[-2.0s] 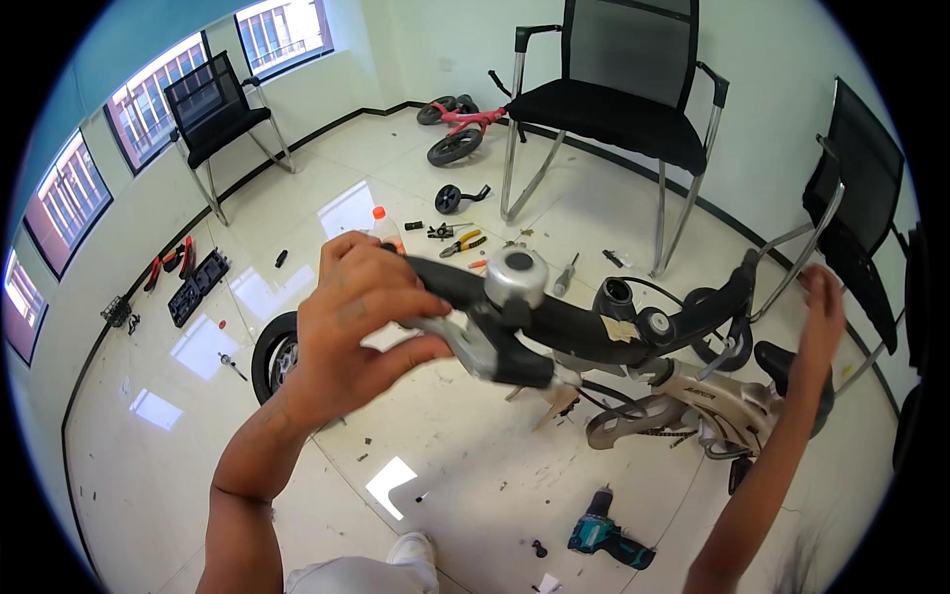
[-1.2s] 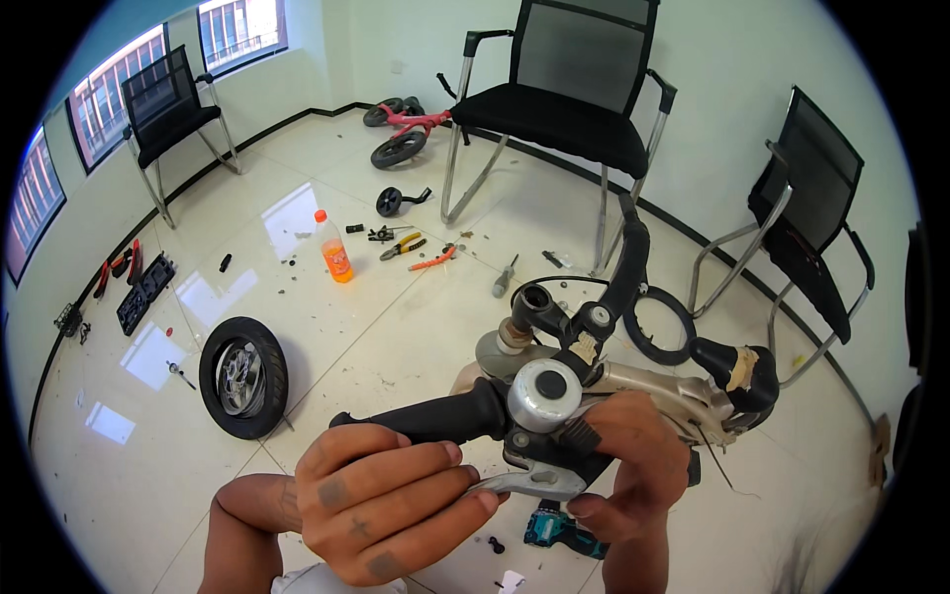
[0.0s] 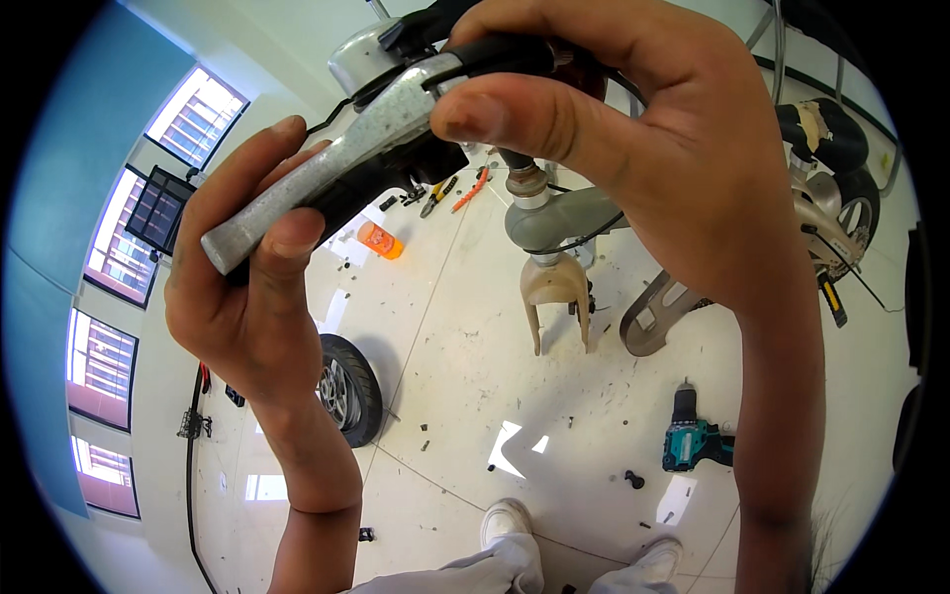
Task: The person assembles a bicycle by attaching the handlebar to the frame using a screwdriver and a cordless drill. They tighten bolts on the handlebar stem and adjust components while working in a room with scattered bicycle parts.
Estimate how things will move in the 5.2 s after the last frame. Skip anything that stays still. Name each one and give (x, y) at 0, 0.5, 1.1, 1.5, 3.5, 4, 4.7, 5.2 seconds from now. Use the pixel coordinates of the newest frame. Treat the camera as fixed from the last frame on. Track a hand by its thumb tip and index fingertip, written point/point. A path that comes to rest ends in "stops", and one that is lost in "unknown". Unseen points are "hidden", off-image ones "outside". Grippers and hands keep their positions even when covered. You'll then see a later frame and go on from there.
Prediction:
black handlebar with silver bell: (497, 89) (479, 86) (463, 123) (547, 105) hidden hidden (482, 228) (472, 226)
beige bicycle frame: (697, 282) (697, 282) (697, 282) (697, 282) (697, 282) (697, 282) (695, 302) (703, 280)
small black plastic part: (634, 478) (634, 478) (634, 478) (634, 478) (634, 478) (630, 487) (625, 498) (638, 502)
left hand: (311, 227)/(268, 138) (262, 251)/(291, 167) (208, 213)/(238, 145) (363, 171)/(326, 125) unknown
right hand: (486, 98)/(474, 71) (509, 89)/(465, 80) (507, 65)/(477, 44) (637, 32)/(540, 16) (664, 443)/(670, 423) (634, 466)/(630, 466) (625, 499)/(626, 490) (715, 458)/(714, 428)

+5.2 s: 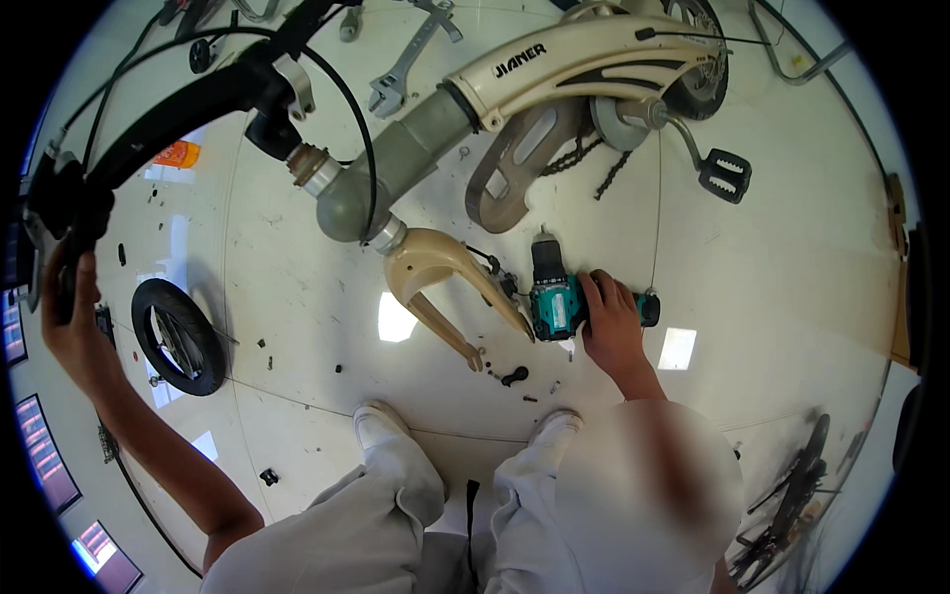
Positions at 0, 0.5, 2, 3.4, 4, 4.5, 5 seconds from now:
black handlebar with silver bell: (223, 92) (217, 129) (206, 134) (191, 140) (176, 136) (87, 163) (121, 129)
teal cordless drill: (572, 301) (604, 287) (149, 269) (181, 351) (139, 336) (75, 199) hidden
beige bicycle frame: (520, 71) (501, 58) (473, 44) (473, 44) (473, 44) (435, 27) (429, 16)
left hand: (90, 259)/(73, 244) (115, 301)/(92, 274) (112, 310)/(93, 276) (114, 304)/(99, 271) (110, 309)/(89, 255) (87, 345)/(84, 267) (123, 343)/(93, 330)
right hand: (598, 313)/(589, 277) (624, 301)/(637, 273) (233, 406)/(207, 389) (268, 408)/(236, 367) (264, 416)/(224, 377) (408, 245)/(387, 150) unknown

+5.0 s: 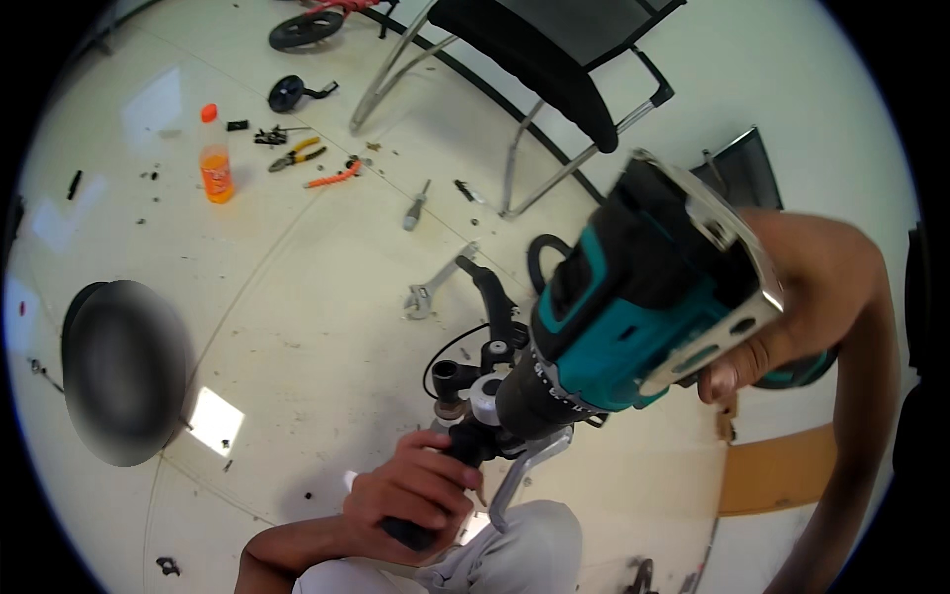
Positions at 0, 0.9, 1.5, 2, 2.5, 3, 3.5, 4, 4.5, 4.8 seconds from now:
black handlebar with silver bell: (497, 356) (452, 340) (488, 368) (368, 361) (374, 332) (391, 368) (437, 401) (475, 398) (423, 401) (400, 389)
teal cordless drill: (638, 304) (607, 380) (699, 403) (554, 510) (527, 509) (526, 509) (540, 513) stops
loose silver brake lever: hidden hidden hidden (506, 313) (506, 313) (286, 467) (343, 495) (433, 451) (325, 529) (335, 538)
beige bicycle frame: (554, 352) (547, 325) (566, 358) (541, 370) (534, 362) (548, 370) stops
left hand: (476, 520)/(445, 514) (437, 534)/(437, 531) (422, 523)/(400, 506) (221, 403)/(202, 363) (281, 384)/(280, 345) (310, 432)/(339, 390) (413, 496)/(402, 450) (486, 472)/(474, 441) (401, 511)/(365, 456) (364, 498)/(343, 454)
right hand: (705, 413)/(640, 334) (755, 425)/(671, 317) (678, 425)/(672, 395) (544, 516)/(561, 505) (519, 522)/(545, 504) (522, 528)/(542, 508) (500, 511)/(511, 481) (507, 493)/(508, 463) (429, 542)/(439, 517) (384, 544)/(387, 527)

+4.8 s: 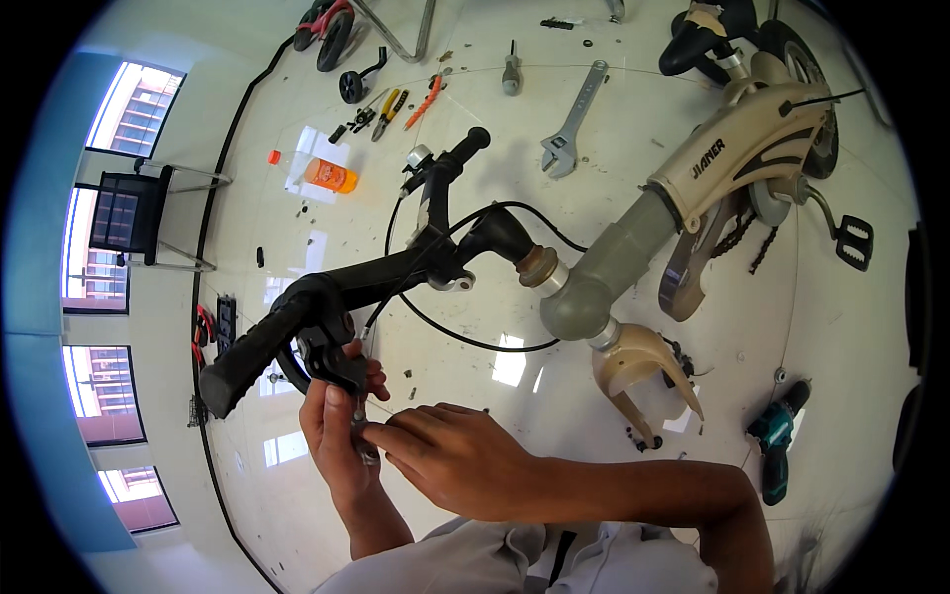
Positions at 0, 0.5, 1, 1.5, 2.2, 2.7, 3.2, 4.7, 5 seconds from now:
black handlebar with silver bell: (416, 264) (413, 264) (402, 266) (376, 255) (381, 241) (369, 252) (371, 263) (374, 261) (379, 263)
loose silver brake lever: (364, 440) (424, 451) (439, 409) (525, 401) (641, 349) (599, 354) (577, 373) (568, 402) (561, 398)
left hand: (331, 389)/(352, 348) (331, 389)/(352, 349) (346, 395)/(355, 344) (391, 417)/(375, 340) (442, 374)/(434, 295) (422, 399)/(410, 324) (436, 416)/(408, 336) (415, 407)/(408, 332) (424, 411)/(404, 332)
right hand: (396, 454)/(374, 430) (423, 460)/(404, 419) (440, 431)/(432, 394) (469, 439)/(469, 405) (580, 460)/(598, 314) (535, 425)/(558, 348) (523, 439)/(503, 394) (496, 460)/(501, 487) (485, 473)/(503, 483)

